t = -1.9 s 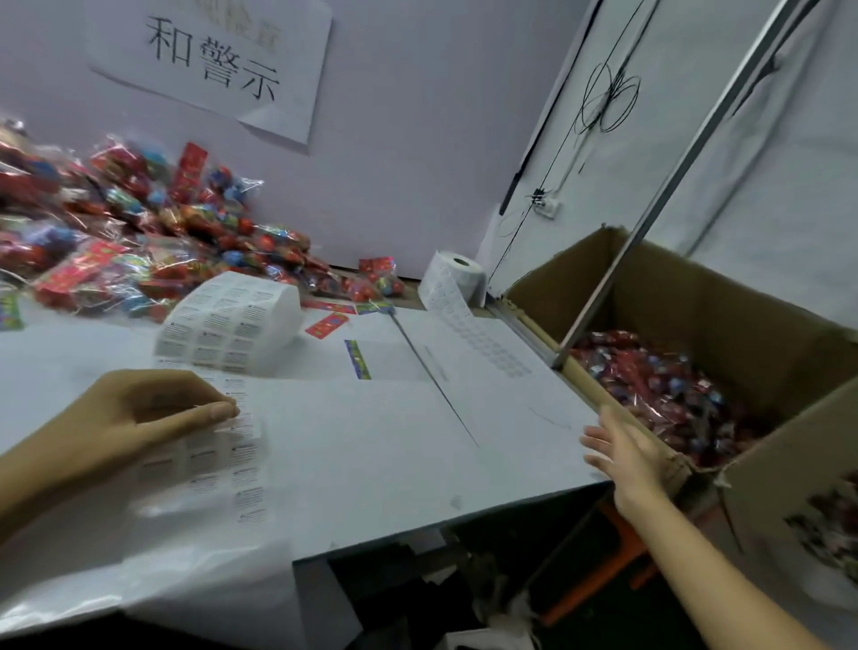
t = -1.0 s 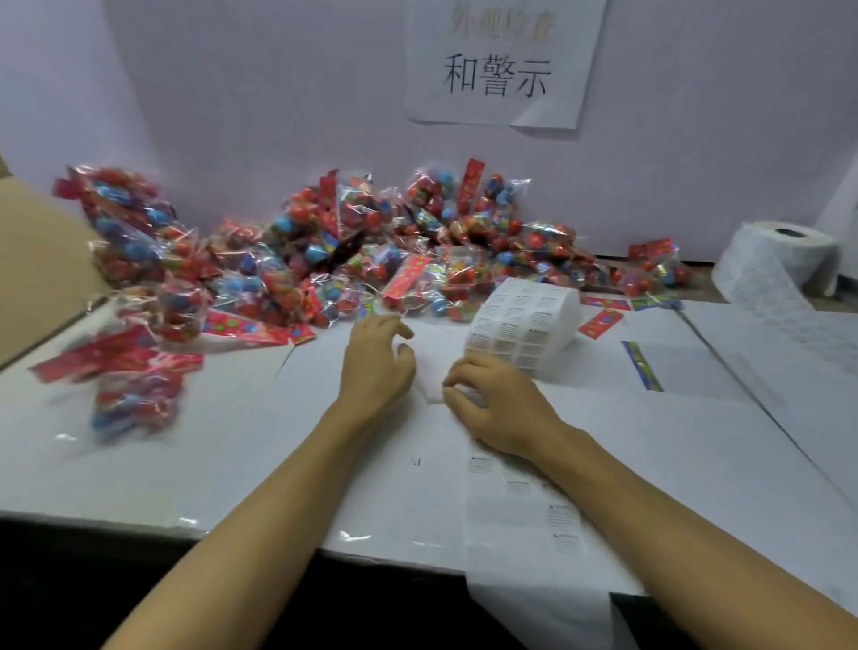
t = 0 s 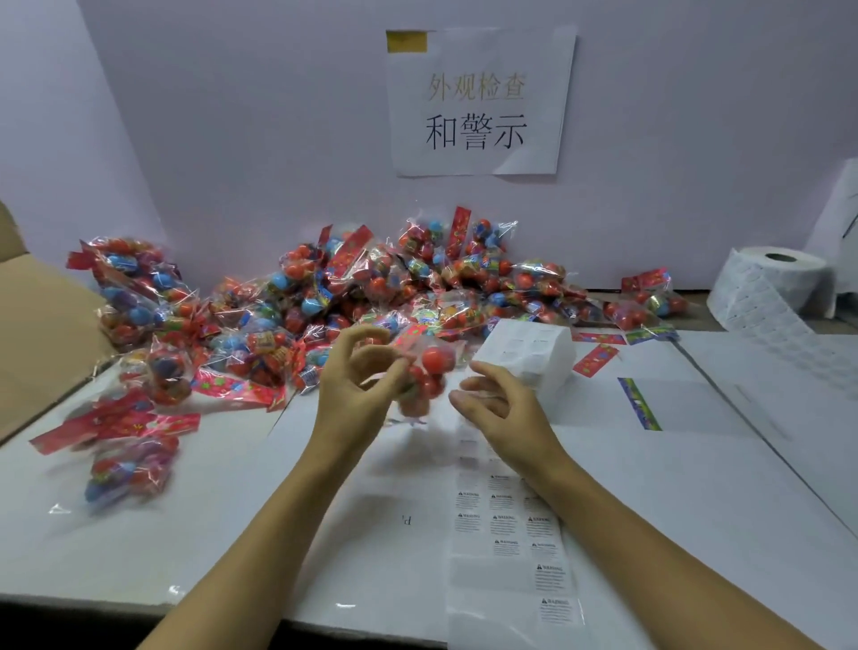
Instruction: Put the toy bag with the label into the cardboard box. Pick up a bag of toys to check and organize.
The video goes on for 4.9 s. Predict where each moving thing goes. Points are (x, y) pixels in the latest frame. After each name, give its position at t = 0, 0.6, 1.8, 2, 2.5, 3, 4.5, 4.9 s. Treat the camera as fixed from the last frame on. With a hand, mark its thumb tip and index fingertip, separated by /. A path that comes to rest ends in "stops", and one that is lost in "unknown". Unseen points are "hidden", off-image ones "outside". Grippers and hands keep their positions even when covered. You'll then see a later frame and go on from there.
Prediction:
toy bag with blue-green header: (422, 373) (448, 384) (440, 426) (441, 426) (454, 432) (453, 425) (451, 383) (454, 381)
left hand: (406, 367)/(394, 343) (451, 425)/(427, 385) (430, 395)/(435, 404) (434, 396)/(438, 404) (445, 399)/(447, 408) (442, 404)/(449, 414) (437, 396)/(442, 384) (428, 393)/(440, 390)
right hand: (449, 394)/(462, 367) (471, 378)/(471, 383) (439, 403)/(440, 398) (440, 401)/(440, 399) (455, 396)/(456, 410) (455, 389)/(450, 404) (467, 391)/(476, 391) (460, 405)/(470, 384)

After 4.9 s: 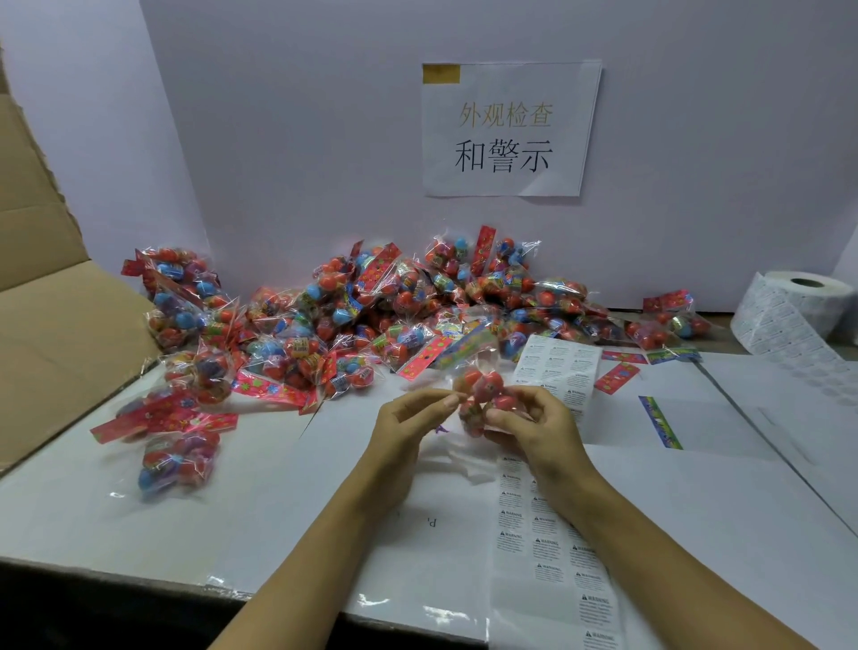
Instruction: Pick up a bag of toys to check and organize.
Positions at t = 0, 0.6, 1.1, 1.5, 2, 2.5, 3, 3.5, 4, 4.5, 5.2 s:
toy bag with blue-green header: (480, 391) (474, 381) (463, 381) (437, 380) (454, 371) (464, 374) (462, 368) (457, 362) (450, 385) (452, 368) (476, 369)
left hand: (456, 401)/(467, 400) (461, 410)/(447, 376) (477, 411)/(466, 400) (460, 410)/(456, 390) (462, 402)/(466, 385) (471, 416)/(475, 403) (456, 413)/(467, 400) (443, 403)/(453, 393) (431, 404)/(436, 399) (426, 398)/(425, 399) (461, 404)/(456, 397)
right hand: (484, 415)/(494, 395) (490, 414)/(489, 391) (479, 419)/(481, 382) (489, 427)/(461, 398) (471, 405)/(466, 412) (470, 408)/(479, 437) (483, 413)/(470, 420) (490, 403)/(475, 406) (487, 398)/(499, 407) (489, 398)/(470, 395) (486, 409)/(478, 386)

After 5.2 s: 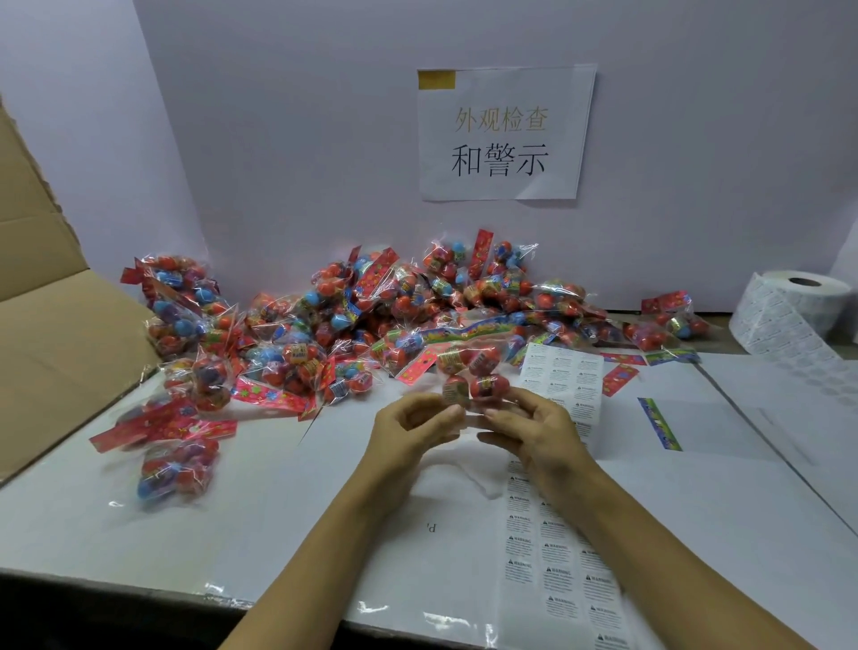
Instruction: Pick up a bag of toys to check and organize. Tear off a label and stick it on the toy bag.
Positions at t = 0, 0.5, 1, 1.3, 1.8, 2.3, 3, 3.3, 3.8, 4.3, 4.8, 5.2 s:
strip of white warning labels: (542, 511) (542, 511) (542, 511) (542, 511) (542, 511) (593, 517) (510, 466) (498, 449) (497, 453) (518, 465) (532, 500) (532, 500)
toy bag with blue-green header: (471, 374) (463, 370) (476, 443) (468, 459) (464, 434) (413, 405) stops
small white warning label: hidden hidden hidden hidden hidden hidden hidden hidden hidden (533, 396) (481, 430) (476, 423)
left hand: (460, 408)/(455, 401) (446, 414)/(435, 389) (468, 409)/(467, 416) (465, 419)/(466, 428) (470, 414)/(429, 366) (517, 492)/(488, 470) (477, 470)/(476, 439) (474, 451)/(465, 380) (479, 448)/(469, 393) (488, 459)/(491, 426) (476, 411)/(489, 435) (478, 426)/(480, 409)
right hand: (484, 412)/(476, 390) (498, 402)/(479, 391) (477, 414)/(475, 420) (468, 423)/(467, 436) (489, 393)/(482, 401) (501, 486)/(498, 405) (508, 456)/(507, 442) (520, 444)/(503, 423) (491, 450)/(495, 442) (526, 403)/(531, 412) (477, 434)/(477, 419) (476, 429)/(482, 420)

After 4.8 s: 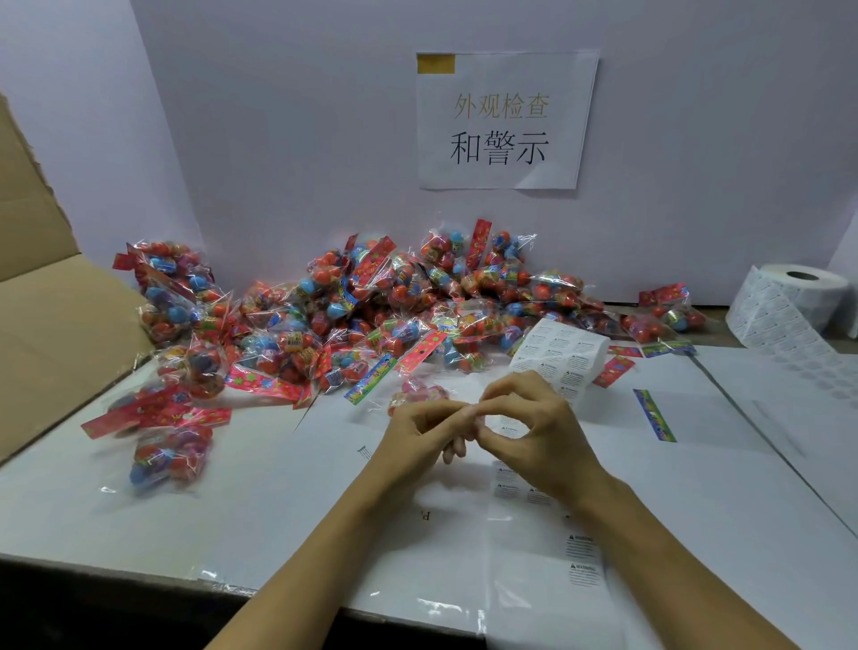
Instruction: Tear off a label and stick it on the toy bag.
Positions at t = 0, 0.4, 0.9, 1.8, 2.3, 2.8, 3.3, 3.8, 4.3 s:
toy bag with blue-green header: (409, 393) (409, 393) (445, 390) (479, 418) (472, 399) (448, 376) stops
small white warning label: (476, 420) (472, 412) (537, 327) (534, 340) (552, 347) (478, 398) (475, 400) (474, 402) (472, 407)
left hand: (471, 400)/(484, 424) (473, 416)/(476, 399) (446, 424)/(445, 393) (462, 402)/(473, 409) (491, 430)/(446, 352) (478, 414)/(459, 360) (469, 406)/(455, 360) (465, 399)/(454, 366) (459, 399)/(455, 373)
right hand: (472, 423)/(472, 408) (472, 418)/(477, 410) (488, 392)/(530, 329) (480, 394)/(535, 337) (504, 369)/(544, 342) (489, 394)/(489, 402) (487, 396)/(485, 404) (480, 393)/(481, 385) (480, 395)/(478, 405)

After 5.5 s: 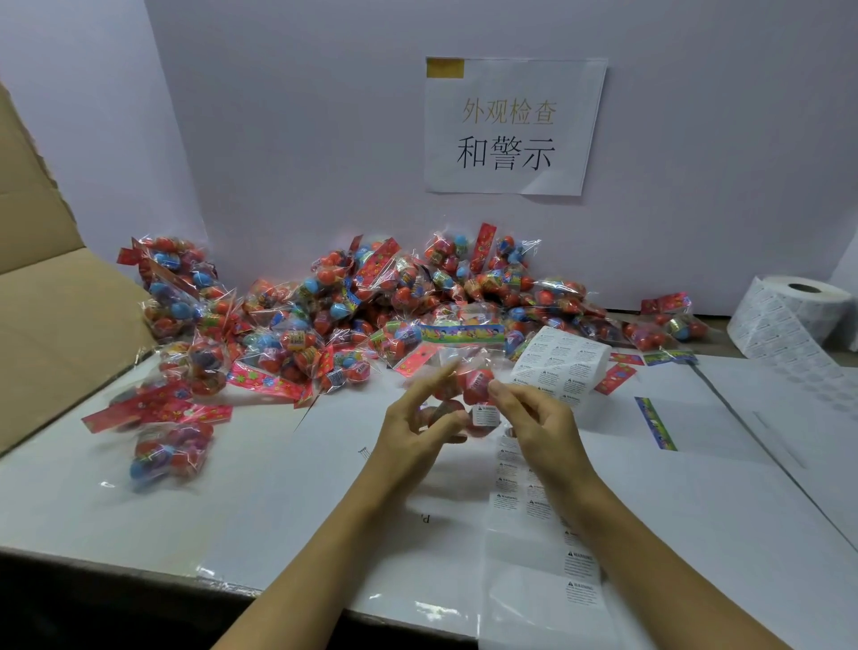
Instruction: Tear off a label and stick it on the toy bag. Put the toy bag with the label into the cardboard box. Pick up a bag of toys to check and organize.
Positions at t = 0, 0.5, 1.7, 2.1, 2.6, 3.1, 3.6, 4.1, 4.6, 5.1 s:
toy bag with blue-green header: (463, 389) (461, 416) (589, 510) outside hidden hidden hidden hidden hidden hidden
small white warning label: (485, 415) (480, 439) (619, 540) outside hidden hidden hidden hidden hidden hidden
toy bag with red header: (402, 344) (402, 344) (402, 344) (402, 344) (402, 344) (402, 344) (411, 343) (398, 330) (385, 333) (385, 348)
toy bag with blue-green header: hidden hidden hidden hidden hidden hidden (470, 354) (457, 370) (411, 423) (465, 442)
toy bag with red header: hidden hidden hidden hidden hidden hidden hidden (325, 393) (334, 435) (334, 435)
left hand: (463, 409)/(465, 355) (453, 392)/(423, 349) unknown
right hand: (494, 384)/(482, 393) (477, 402)/(477, 398) (599, 491)/(606, 482) outside (840, 472)/(826, 480) (468, 413)/(477, 435) (488, 399)/(475, 424) (512, 380)/(492, 402) (510, 378)/(495, 387) (470, 425)/(473, 420)

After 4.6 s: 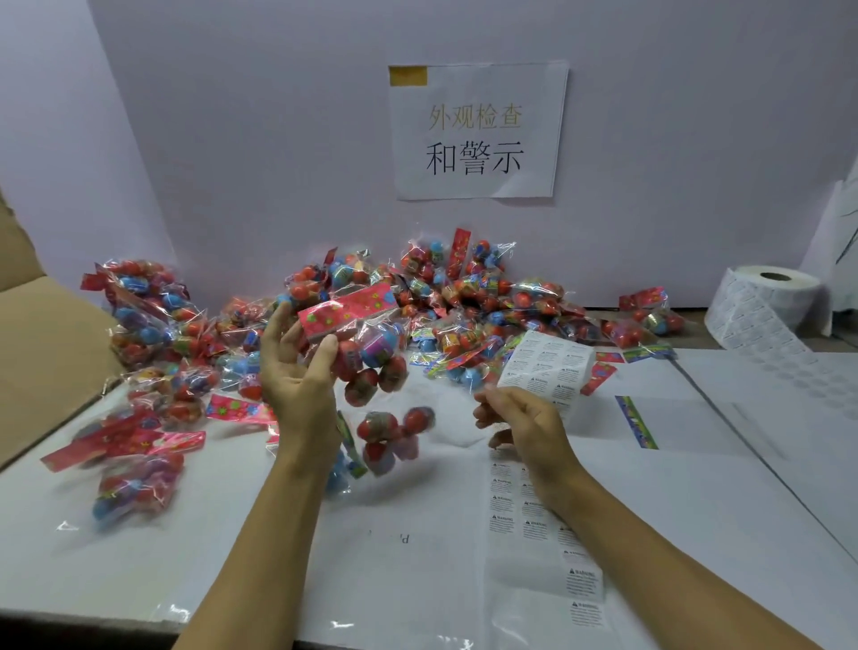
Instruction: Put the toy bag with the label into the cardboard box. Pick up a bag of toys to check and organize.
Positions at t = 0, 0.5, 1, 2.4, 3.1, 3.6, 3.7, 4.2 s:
toy bag with red header: (362, 346) (363, 361) (331, 366) (462, 424) (460, 415) (464, 390) (464, 393) (452, 422)
toy bag with blue-green header: (386, 440) (443, 455) (443, 440) hidden hidden hidden hidden hidden
left hand: (331, 339)/(291, 303) (336, 364)/(357, 356) (313, 359)/(336, 347) (454, 414)/(459, 418) (451, 413)/(450, 416) (440, 395)/(458, 406) (442, 399)/(446, 416) (442, 410)/(446, 420)
right hand: (484, 387)/(471, 397) (445, 438)/(450, 433) (461, 425)/(468, 399) (465, 411)/(461, 420) (478, 398)/(488, 391) (451, 429)/(466, 401) (463, 420)/(469, 399) (466, 398)/(452, 411)

